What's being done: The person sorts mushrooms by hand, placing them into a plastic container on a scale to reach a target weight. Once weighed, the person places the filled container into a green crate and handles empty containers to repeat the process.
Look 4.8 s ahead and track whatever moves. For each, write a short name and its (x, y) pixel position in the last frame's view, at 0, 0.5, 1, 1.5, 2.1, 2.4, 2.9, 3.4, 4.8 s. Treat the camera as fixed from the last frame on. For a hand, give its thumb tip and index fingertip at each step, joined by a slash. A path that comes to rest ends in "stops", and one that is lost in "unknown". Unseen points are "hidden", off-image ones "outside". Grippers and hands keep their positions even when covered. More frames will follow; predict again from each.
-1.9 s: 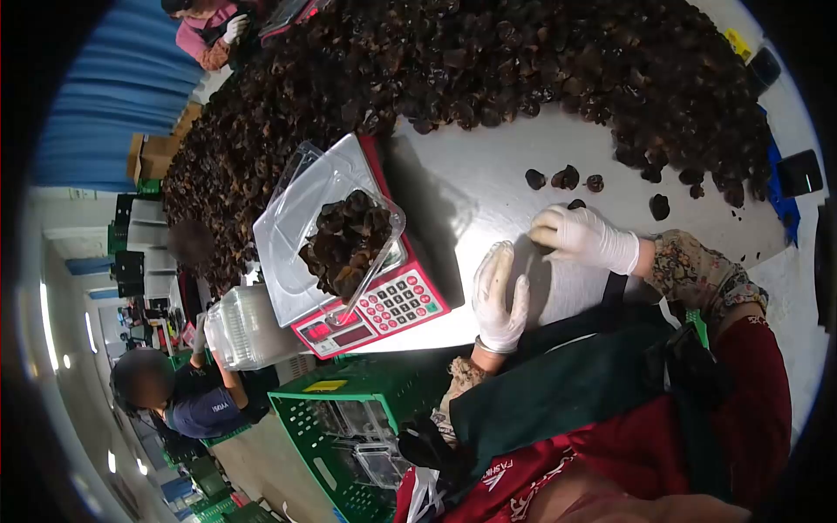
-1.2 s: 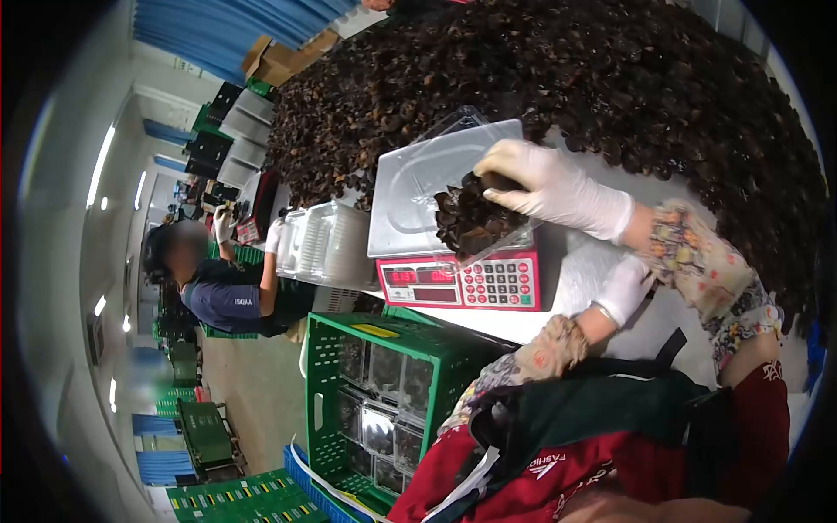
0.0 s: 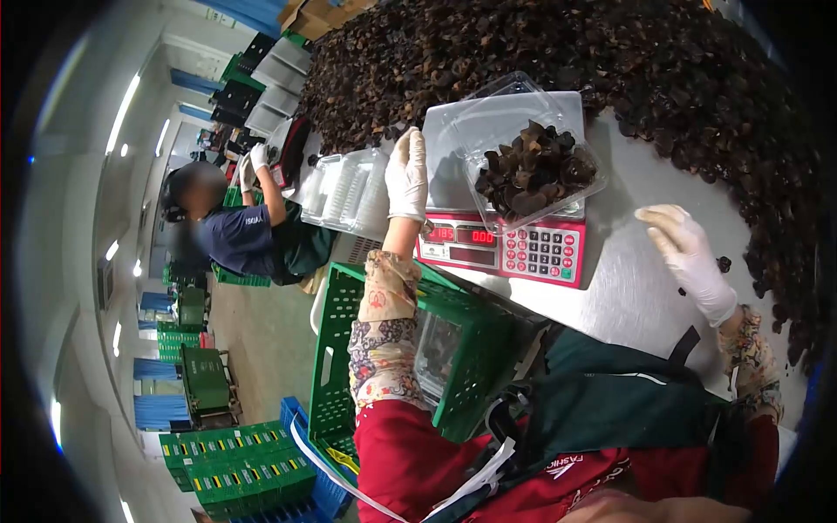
clear plastic clamshell container: (527, 160) (518, 146) (536, 171) (431, 278) (382, 394) hidden hidden hidden hidden
clear plastic clamshell container: hidden hidden hidden hidden hidden hidden hidden (486, 113) (533, 149)
left hand: (415, 135)/(414, 132) (414, 140)/(427, 126) (490, 209)/(480, 188) (381, 344)/(377, 317) (340, 400)/(336, 403) (329, 278)/(302, 273) (354, 210)/(345, 217) (456, 195)/(454, 190) (687, 310)/(699, 239)
right hand: (652, 233)/(643, 217) (563, 190)/(560, 168) (597, 167)/(584, 153) (539, 293)/(522, 263) (709, 272)/(696, 264) (711, 297)/(709, 276) (741, 266)/(745, 242) (732, 420)/(733, 420) (747, 275)/(760, 238)

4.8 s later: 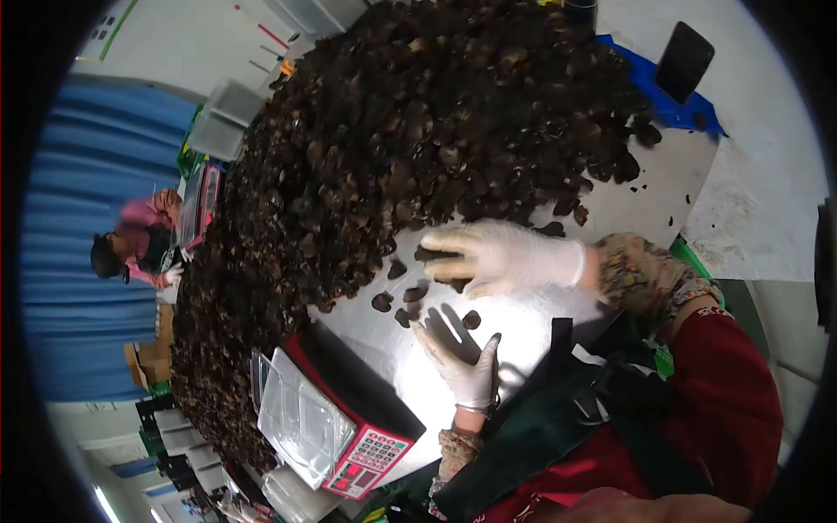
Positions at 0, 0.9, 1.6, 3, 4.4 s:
left hand: (491, 344)/(419, 324) (492, 340)/(417, 326) (400, 238)/(377, 237) (478, 364)/(430, 341) (470, 375)/(456, 365)
right hand: (473, 288)/(435, 263) (439, 268)/(413, 267) (611, 237)/(590, 232) (473, 310)/(463, 284) (529, 292)/(501, 269)

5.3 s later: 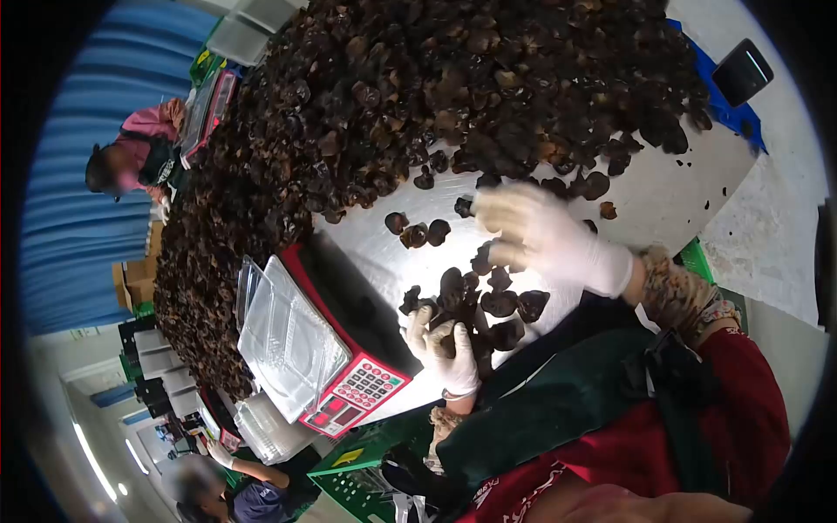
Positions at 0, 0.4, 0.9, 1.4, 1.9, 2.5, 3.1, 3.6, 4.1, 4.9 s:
left hand: (463, 324)/(454, 324) (464, 317)/(414, 303) stops
right hand: (499, 249)/(484, 219) (482, 296)/(460, 288) (465, 304)/(458, 269) (574, 133)/(576, 116) (589, 99)/(590, 95) (602, 151)/(604, 141) (600, 145)/(598, 139) (623, 228)/(618, 212) (581, 252)/(580, 228) (511, 234)/(494, 201)

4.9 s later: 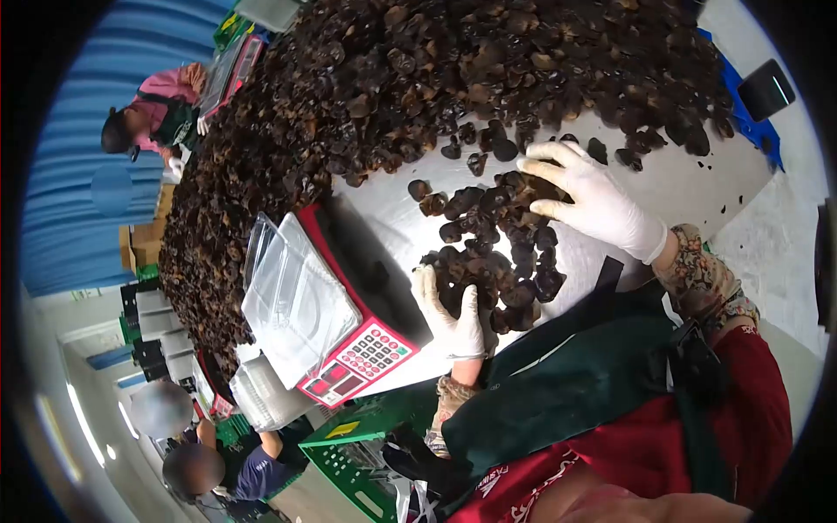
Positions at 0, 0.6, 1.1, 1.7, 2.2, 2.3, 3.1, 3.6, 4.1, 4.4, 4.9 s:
handful of dark mushrooms: (476, 275) (480, 283) (469, 302) (431, 255) (441, 300) (455, 299) (455, 298) (462, 297) (460, 319) (462, 320) (457, 266)
left hand: (471, 288)/(430, 267) (489, 328)/(431, 301) (503, 340)/(427, 315) (465, 288)/(385, 276) (484, 316)/(399, 304) (482, 315)/(395, 306) (484, 318)/(397, 304) (486, 320)/(399, 303) (490, 330)/(405, 308) (491, 351)/(410, 323) (456, 290)/(425, 258)
right hand: (538, 207)/(524, 172) (467, 239)/(450, 198) (526, 336)/(487, 310) (404, 236)/(384, 202) (462, 321)/(430, 310) (420, 287)/(398, 272) (407, 256)/(394, 248) (546, 281)/(547, 269) (466, 357)/(445, 322) (516, 329)/(467, 290) (465, 293)/(415, 258)

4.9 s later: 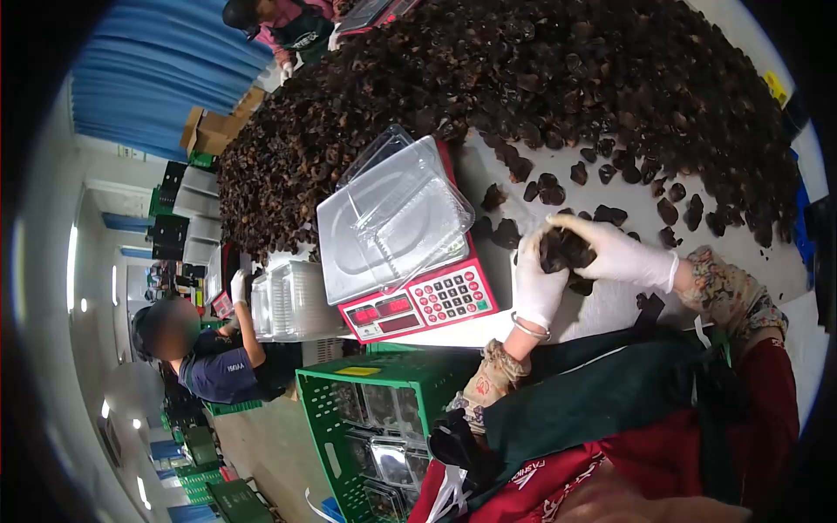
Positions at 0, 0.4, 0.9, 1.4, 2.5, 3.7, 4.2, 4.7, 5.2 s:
handful of dark mushrooms: (564, 248) (426, 196) (408, 231) (408, 231) (408, 231) hidden hidden hidden hidden
handful of dark mushrooms: hidden hidden (524, 246) (547, 263) (558, 244) (404, 224) hidden hidden hidden
left hand: (561, 265)/(548, 226) (440, 213)/(398, 169) (474, 288)/(446, 258) (567, 312)/(530, 268) (560, 278)/(530, 218) (364, 252)/(328, 217) (368, 275)/(310, 232) (399, 254)/(373, 220) (367, 281)/(353, 260)
right hand: (576, 267)/(548, 218) (444, 210)/(395, 164) (486, 199)/(471, 178) (527, 251)/(524, 246) (586, 262)/(549, 221) (469, 183)/(450, 173) (540, 197)/(531, 198) (532, 206)/(510, 196) (575, 236)/(560, 230)

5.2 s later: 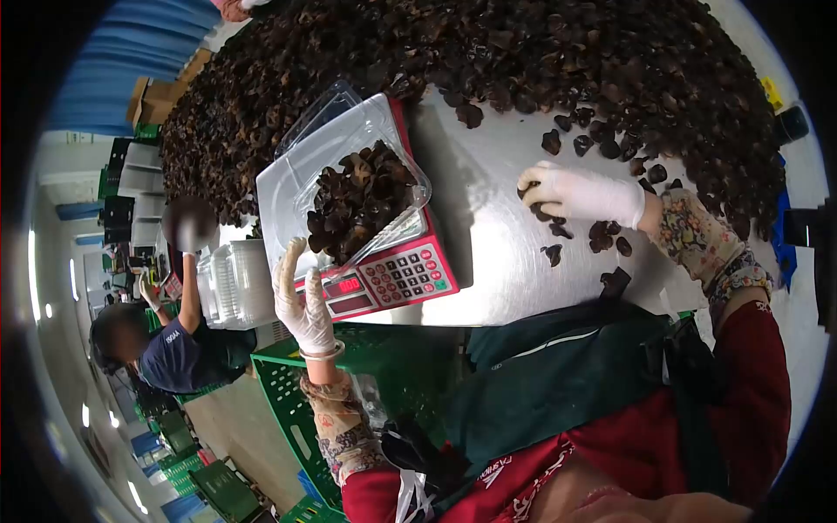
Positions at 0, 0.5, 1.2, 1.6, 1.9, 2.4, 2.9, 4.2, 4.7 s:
clear plastic clamshell container: (356, 186) (356, 186) (356, 186) (361, 184) (363, 185) (378, 279) (369, 456) hidden hidden
clear plastic clamshell container: hidden hidden hidden hidden hidden hidden hidden (190, 289) (350, 199)
small bunch of dark mushrooms: (540, 207) (340, 195) hidden hidden hidden hidden hidden hidden hidden
left hand: (311, 268)/(294, 244) (372, 239)/(298, 199) (242, 223)/(254, 205) (322, 250)/(296, 221) (327, 247)/(334, 234) (349, 354)/(334, 318) (387, 491)/(374, 480) (214, 307)/(210, 315) (412, 303)/(389, 270)
right hand: (546, 212)/(529, 205) (363, 206)/(334, 191) (438, 139)/(441, 157) (413, 139)/(413, 155) (418, 162)/(410, 150) (428, 260)/(403, 230) (447, 265)/(426, 266) (621, 243)/(619, 224) (634, 183)/(632, 161)

